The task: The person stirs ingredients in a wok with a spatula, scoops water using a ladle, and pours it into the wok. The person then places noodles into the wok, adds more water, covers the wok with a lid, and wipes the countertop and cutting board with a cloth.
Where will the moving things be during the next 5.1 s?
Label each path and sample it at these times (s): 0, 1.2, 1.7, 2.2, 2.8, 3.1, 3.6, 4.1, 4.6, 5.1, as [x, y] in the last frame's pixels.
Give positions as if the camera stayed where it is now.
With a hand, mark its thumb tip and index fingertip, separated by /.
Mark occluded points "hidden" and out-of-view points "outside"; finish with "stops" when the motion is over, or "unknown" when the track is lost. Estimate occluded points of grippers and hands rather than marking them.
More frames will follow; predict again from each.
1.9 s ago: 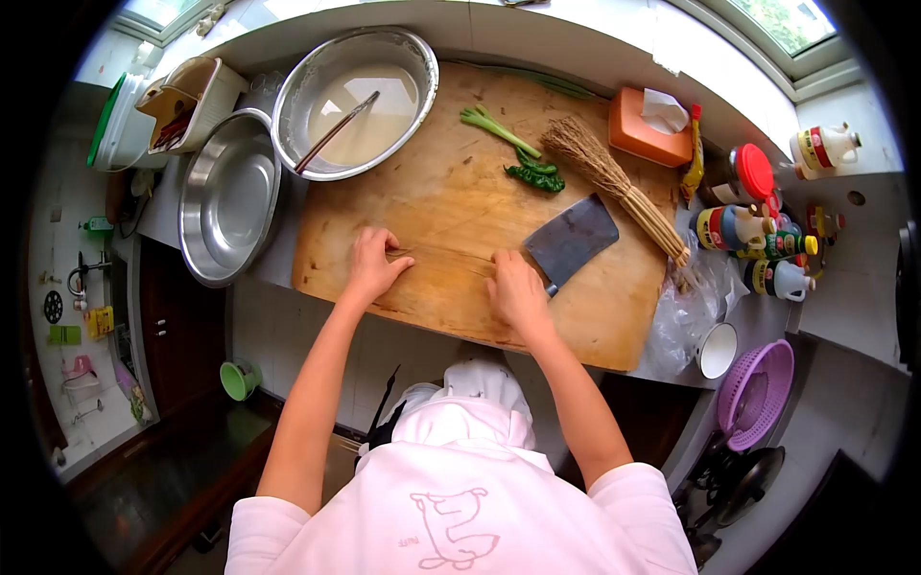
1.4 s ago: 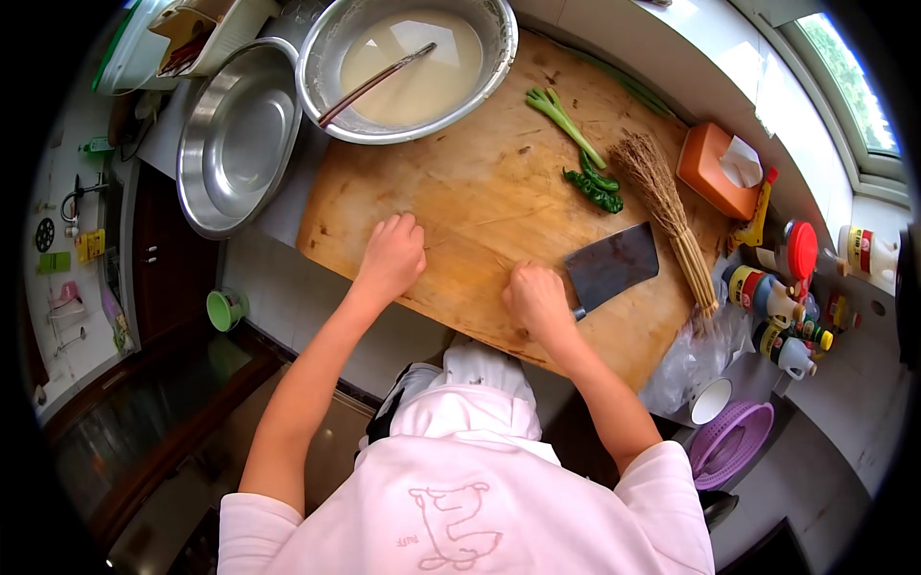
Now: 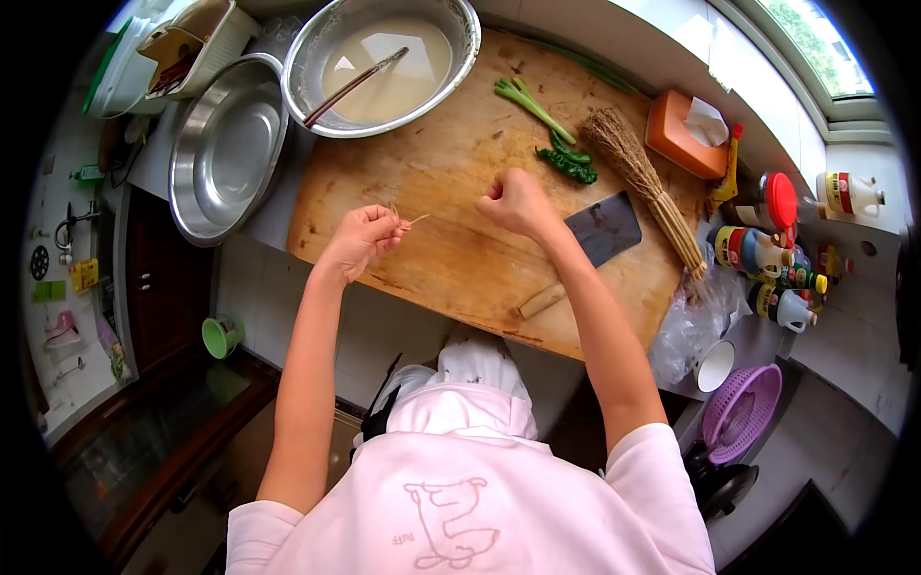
small bunch of loose dry noodle strands: [404, 223] [642, 527] outside hidden hidden hidden hidden hidden hidden hidden
long metal spatula: hidden hidden [614, 573] [614, 573] outside [621, 573] outside [643, 574] outside outside
left hand: [397, 217]/[398, 222] [633, 526]/[631, 524] outside [655, 570]/[658, 569] [650, 574]/outside [659, 574]/[663, 574] [682, 564]/[683, 565] [694, 555]/[695, 554] [693, 554]/[695, 554] [695, 547]/[696, 547]
right hand: [488, 203]/[499, 210] [632, 531]/[633, 527] outside outside outside outside outside outside outside outside

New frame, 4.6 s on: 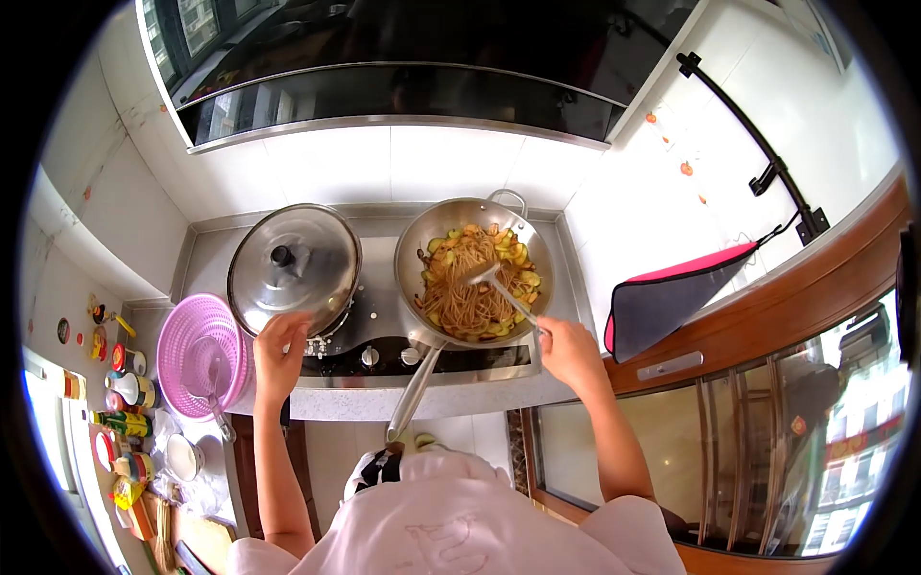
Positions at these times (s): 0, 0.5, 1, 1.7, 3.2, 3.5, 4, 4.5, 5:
long metal spatula: [507, 295] [504, 307] [478, 315] [522, 336] [548, 308] [524, 325] [479, 322] [491, 247] [544, 273]
left hand: [302, 326]/[306, 315] [297, 331]/[300, 322] [312, 331]/[315, 321] [315, 344]/[317, 333] [317, 354]/[320, 342] [319, 356]/[322, 345] [319, 351]/[323, 341] [307, 353]/[310, 341] [320, 342]/[322, 334]
right hand: [544, 337]/[540, 323] [534, 349]/[531, 342] [503, 359]/[502, 352] [551, 382]/[549, 368] [595, 321]/[589, 319] [577, 333]/[571, 328] [518, 329]/[516, 332] [519, 253]/[513, 257] [563, 305]/[559, 295]

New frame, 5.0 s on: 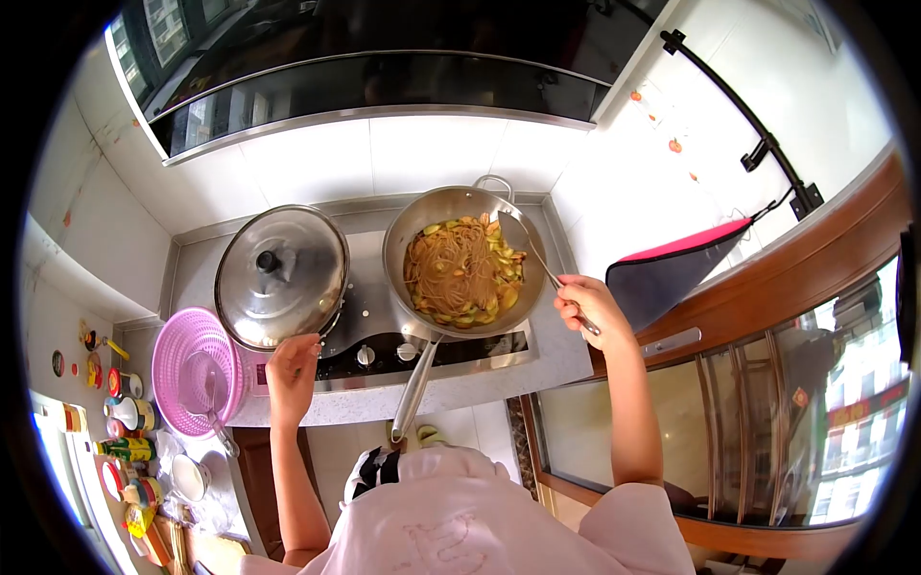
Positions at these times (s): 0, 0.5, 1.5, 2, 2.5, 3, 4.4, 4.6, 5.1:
long metal spatula: [538, 259] [518, 257] [517, 298] [501, 297] [441, 315] [441, 315] hidden hidden hidden
left hand: [314, 348]/[315, 339] [303, 358]/[305, 348] [326, 346]/[329, 336] [319, 362]/[322, 349] [280, 410]/[277, 395] [267, 545]/[257, 536] unknown
right hand: [559, 290]/[554, 280] [524, 283]/[523, 270] [528, 354]/[531, 331] [513, 361]/[518, 337] [454, 343]/[453, 313] [224, 460]/[230, 443] unknown

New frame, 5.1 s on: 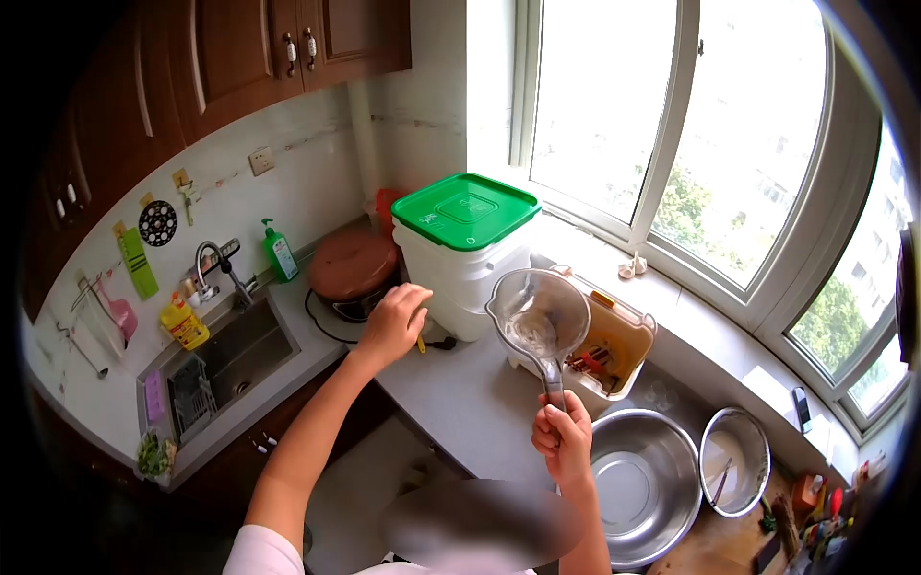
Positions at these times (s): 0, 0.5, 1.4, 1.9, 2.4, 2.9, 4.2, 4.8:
clear plastic water ladle: [540, 318] [532, 279] [520, 234] [484, 269] [452, 268] [460, 218] [608, 522] hidden
green plastic bucket lid: [466, 210] [462, 206] [422, 133] [404, 157] [405, 158] [417, 150] [470, 213] [470, 213]
left hand: [424, 310]/[429, 293] [431, 245]/[436, 233] [373, 126]/[382, 123] [363, 158]/[371, 157] [365, 162]/[372, 158] [380, 157]/[384, 158] [464, 313]/[480, 294] outside
right hand: [549, 408]/[547, 401] [479, 313]/[481, 312] [480, 246]/[480, 251] [479, 242]/[483, 250] [458, 243]/[460, 252] [483, 199]/[478, 211] outside unknown

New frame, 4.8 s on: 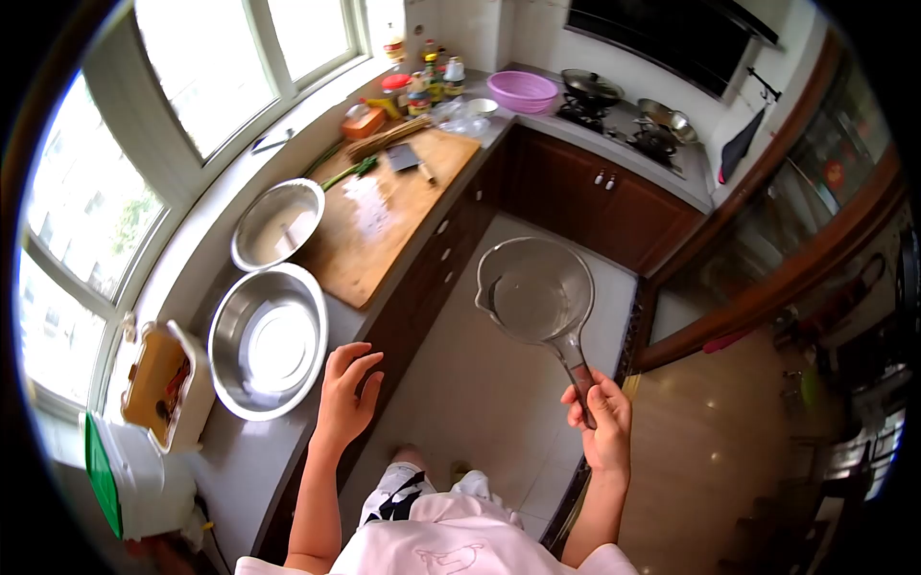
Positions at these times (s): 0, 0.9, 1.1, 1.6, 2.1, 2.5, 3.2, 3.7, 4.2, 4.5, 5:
clear plastic water ladle: [537, 293] [717, 142] [712, 125] [676, 102] [665, 95] [689, 100] [680, 97] [660, 84] [674, 94] [678, 97] [693, 101]
left hand: [378, 376]/[380, 357] [613, 134]/[617, 129] [625, 124]/[628, 120] [627, 102]/[628, 98] [628, 86]/[629, 84] [638, 89]/[639, 87] [642, 93]/[644, 90] [630, 90]/[629, 87] [638, 93]/[638, 91] [612, 75]/[610, 67] [594, 81]/[593, 75]
right hand: [597, 385]/[577, 368] [732, 169]/[726, 169] [723, 146]/[719, 147] [686, 116]/[683, 117] [673, 105]/[672, 109] [698, 111]/[699, 112] [696, 110]/[695, 109] [673, 105]/[673, 99] [687, 116]/[687, 109] [688, 117]/[688, 111] [698, 121]/[699, 117]

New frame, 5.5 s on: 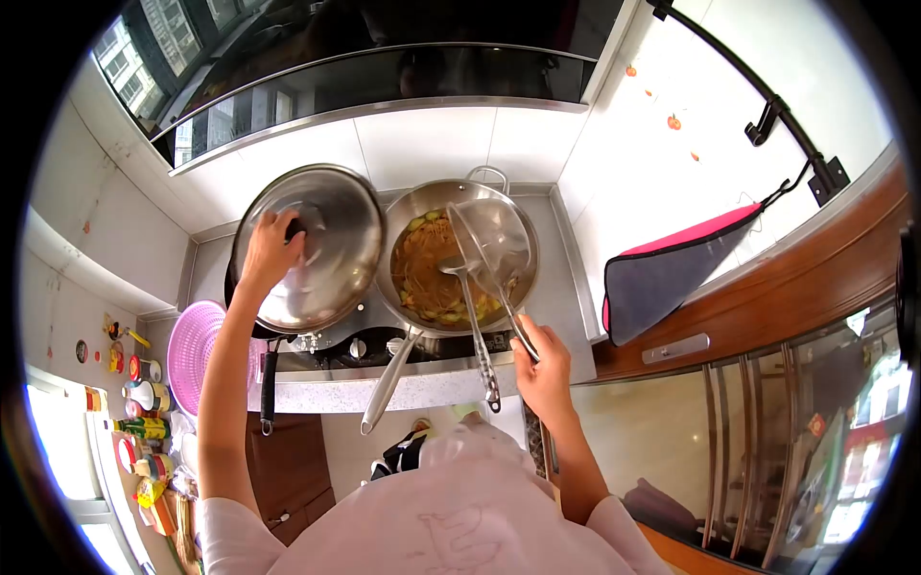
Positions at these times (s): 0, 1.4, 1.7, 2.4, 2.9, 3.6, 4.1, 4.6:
long metal spatula: [473, 319] [473, 319] [473, 319] [467, 304] [515, 283] [470, 315] [498, 286] [515, 284]
clear plastic water ladle: [488, 246] [180, 400] [195, 387] hidden hidden hidden hidden hidden
steel wok lid with black knob: [308, 247] [180, 489] [189, 507] [206, 371] [307, 302] [323, 294] [339, 286] [395, 261]
left hand: [299, 236]/[294, 213] [165, 502]/[152, 493] [176, 523]/[162, 513] [177, 377]/[165, 354] [276, 295]/[270, 266] [289, 283]/[286, 255] [307, 273]/[305, 246] [373, 244]/[369, 218]
right hand: [516, 343]/[521, 318] [203, 399]/[206, 409] [203, 412]/[213, 400] [471, 377]/[477, 343] [558, 379]/[553, 359] [521, 373]/[515, 361] [550, 374]/[541, 351] [549, 365]/[540, 349]

